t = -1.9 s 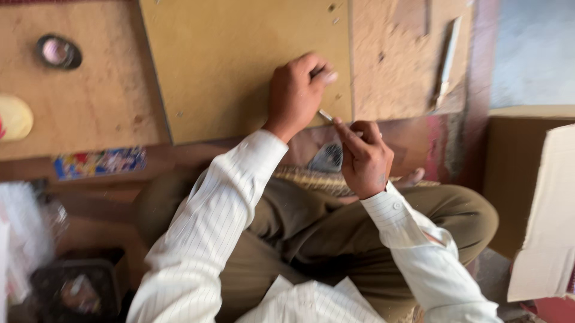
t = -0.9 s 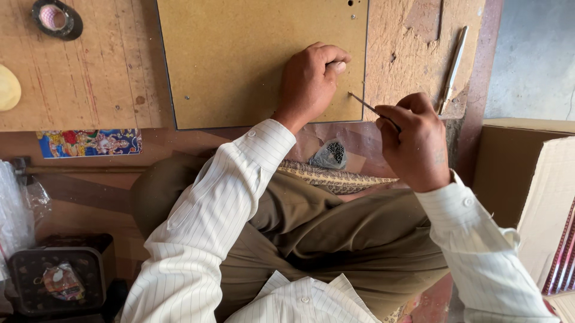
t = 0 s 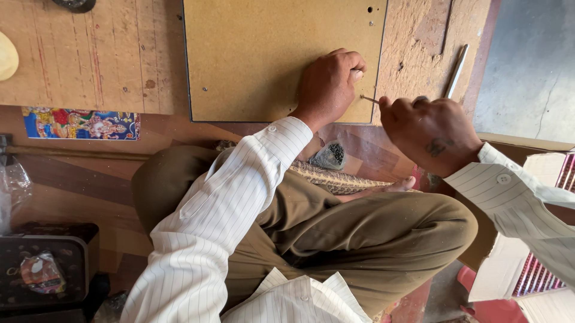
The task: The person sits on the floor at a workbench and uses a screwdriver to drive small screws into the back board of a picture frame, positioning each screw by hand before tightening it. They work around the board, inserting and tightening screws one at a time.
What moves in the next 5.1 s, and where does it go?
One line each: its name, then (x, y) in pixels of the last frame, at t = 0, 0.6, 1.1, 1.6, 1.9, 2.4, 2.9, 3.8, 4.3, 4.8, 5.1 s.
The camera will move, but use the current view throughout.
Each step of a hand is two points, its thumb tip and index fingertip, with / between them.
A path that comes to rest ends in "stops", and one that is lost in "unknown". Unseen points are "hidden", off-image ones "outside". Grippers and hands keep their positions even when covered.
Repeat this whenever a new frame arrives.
black-handled screwdriver: (394, 107) (395, 105) (399, 112) (387, 110) (389, 91) (372, 98) (364, 115) (380, 185) (363, 154) (358, 149) (342, 174)
left hand: (360, 72)/(359, 72) (362, 71)/(364, 72) (361, 70)/(362, 71) (354, 71)/(352, 70) (349, 73)/(347, 71) (345, 73)/(343, 71) (341, 78)/(343, 74) (319, 116)/(321, 103) (329, 94)/(326, 94) (320, 89)/(324, 88) (319, 89)/(322, 89)
right hand: (398, 117)/(386, 100) (396, 104)/(392, 100) (399, 101)/(388, 109) (367, 108)/(379, 98) (373, 84)/(369, 94) (343, 98)/(361, 101) (346, 104)/(353, 114) (362, 181)/(365, 163) (358, 158)/(363, 133) (354, 157)/(355, 136) (341, 177)/(334, 153)

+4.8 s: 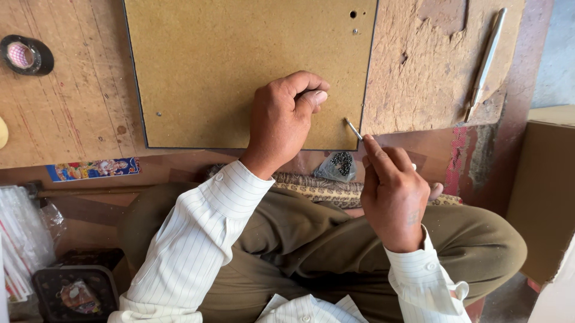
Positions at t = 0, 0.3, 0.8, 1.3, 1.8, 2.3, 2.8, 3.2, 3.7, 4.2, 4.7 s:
black-handled screwdriver: (373, 153) (353, 184) (367, 163) (350, 183) (373, 146) (357, 145) (387, 171) (380, 221) (397, 242) (388, 195) (383, 157)
picture frame with brown back board: (252, 67) (252, 67) (252, 67) (252, 67) (252, 67) (252, 67) (253, 69) (239, 91) (251, 77) stops
left hand: (319, 91)/(323, 89) (316, 92)/(320, 91) (314, 95)/(317, 96) (311, 99)/(313, 99) (319, 109)/(315, 109) (313, 109)/(314, 107) (296, 131)/(301, 122) (318, 171)/(321, 157) (360, 203)/(360, 210) (352, 164)/(346, 173) (332, 111)/(326, 113)
right hand: (370, 161)/(368, 138) (354, 186)/(342, 162) (363, 169)/(363, 146) (350, 184)/(346, 163) (351, 133)/(353, 143) (342, 143)/(343, 141) (366, 166)/(366, 154) (361, 217)/(356, 203) (365, 219)/(372, 205) (358, 176)/(365, 169) (358, 143)/(366, 135)

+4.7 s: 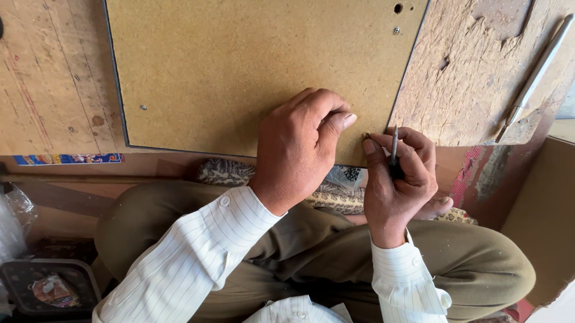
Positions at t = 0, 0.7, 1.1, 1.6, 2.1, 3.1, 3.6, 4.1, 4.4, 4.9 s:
black-handled screwdriver: (394, 162) (397, 152) (398, 146) (398, 145) (398, 141) (395, 134) (400, 134) (400, 135) (400, 134) (396, 126)
small metal screw: (367, 135) (363, 134) (363, 132) (363, 131) (362, 128) (359, 122) (362, 122) (362, 123) (361, 122) (357, 117)
left hand: (347, 111)/(340, 113) (356, 126)/(350, 124) (360, 129)/(350, 128) (357, 128)/(350, 128) (357, 126)/(349, 127) (353, 118)/(344, 119) (357, 119)/(347, 121) (358, 119)/(347, 121) (355, 118)/(350, 119) (353, 116)/(354, 119)
right hand: (367, 144)/(377, 137) (369, 141)/(378, 133) (369, 137)/(376, 133) (371, 137)/(377, 131) (369, 134)/(375, 130) (368, 126)/(372, 122) (372, 127)/(376, 124) (372, 126)/(377, 123) (372, 123)/(377, 120) (368, 117)/(373, 116)

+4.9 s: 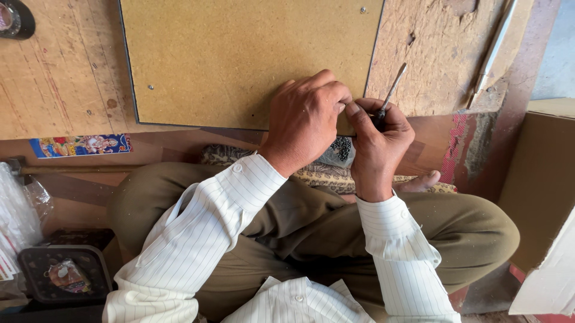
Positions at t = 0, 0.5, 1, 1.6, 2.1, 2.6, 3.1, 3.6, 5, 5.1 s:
black-handled screwdriver: (382, 110) (380, 103) (385, 137) (382, 126) (382, 128) (381, 128) (381, 127) (386, 117) (380, 127) (380, 127)
small metal screw: (345, 104) (342, 95) (346, 93) (349, 96) (349, 97) (348, 97) (349, 97) (351, 96) (355, 97) (356, 97)
left hand: (341, 103)/(342, 105) (339, 96)/(341, 98) (342, 93)/(342, 92) (344, 95)/(350, 96) (344, 97)/(350, 97) (345, 95)/(350, 96) (345, 94)/(350, 98) (346, 93)/(353, 98) (348, 87)/(356, 97) (349, 87)/(356, 97)
right hand: (355, 104)/(360, 103) (350, 96)/(356, 94) (390, 142)/(388, 116) (375, 135)/(375, 113) (376, 136)/(376, 116) (375, 137)/(375, 116) (378, 135)/(374, 115) (397, 131)/(380, 109) (384, 139)/(376, 117) (383, 138)/(377, 117)

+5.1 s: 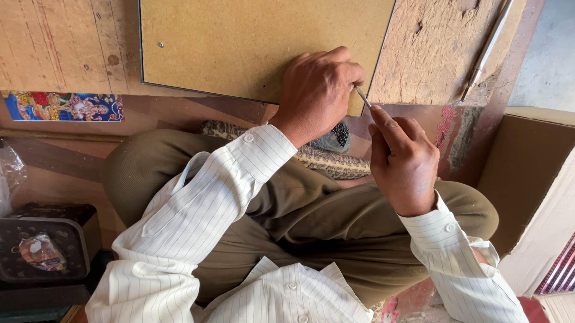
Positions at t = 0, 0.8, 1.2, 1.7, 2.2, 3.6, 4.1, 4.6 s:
black-handled screwdriver: (376, 117) (388, 108) (402, 115) (402, 88) (390, 83) (386, 75) (386, 69) (395, 101)
small metal screw: (355, 86) (357, 84) (362, 81) (361, 80) (360, 80) (356, 76) stops
left hand: (349, 76)/(355, 86) (348, 76)/(358, 85) (353, 69)/(362, 72) (350, 73)/(357, 79) (352, 74)/(356, 78) (347, 73)/(348, 73) (348, 68)/(351, 70) (346, 61)/(348, 66)
right hand: (379, 128)/(375, 106) (390, 108)/(380, 97) (398, 116)/(393, 107) (378, 87)/(383, 84) (369, 82)/(371, 79) (365, 80)/(367, 80) (366, 76)/(369, 77) (391, 108)/(397, 90)

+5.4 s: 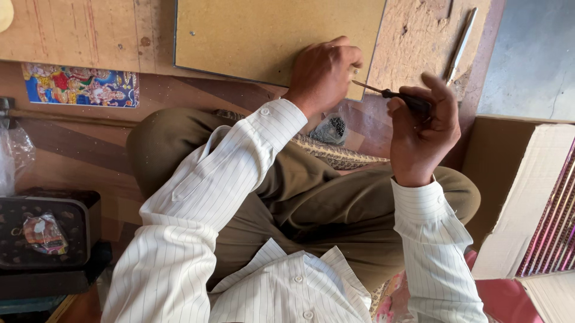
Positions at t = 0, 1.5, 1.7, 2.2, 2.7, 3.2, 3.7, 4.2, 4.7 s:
black-handled screwdriver: (392, 94) (382, 63) (381, 63) (383, 57) (383, 58) (388, 53) (429, 90) (420, 53) (387, 67)
picture frame with brown back board: (276, 29) (276, 29) (276, 29) (276, 29) (276, 29) (276, 29) (281, 15) (278, 17) (264, 12)
left hand: (350, 66)/(355, 70) (377, 70)/(371, 60) (374, 71)/(377, 59) (374, 67)/(380, 57) (369, 68)/(370, 57) (363, 56)/(367, 45) (359, 64)/(358, 56) (335, 95)/(341, 48) (316, 112)/(312, 112)
right hand: (397, 102)/(416, 84) (395, 59)/(398, 40) (392, 57)/(400, 50) (390, 56)/(410, 37) (382, 40)/(409, 57) (390, 34)/(415, 55) (459, 76)/(457, 78) (440, 46)/(452, 30) (393, 58)/(411, 43)

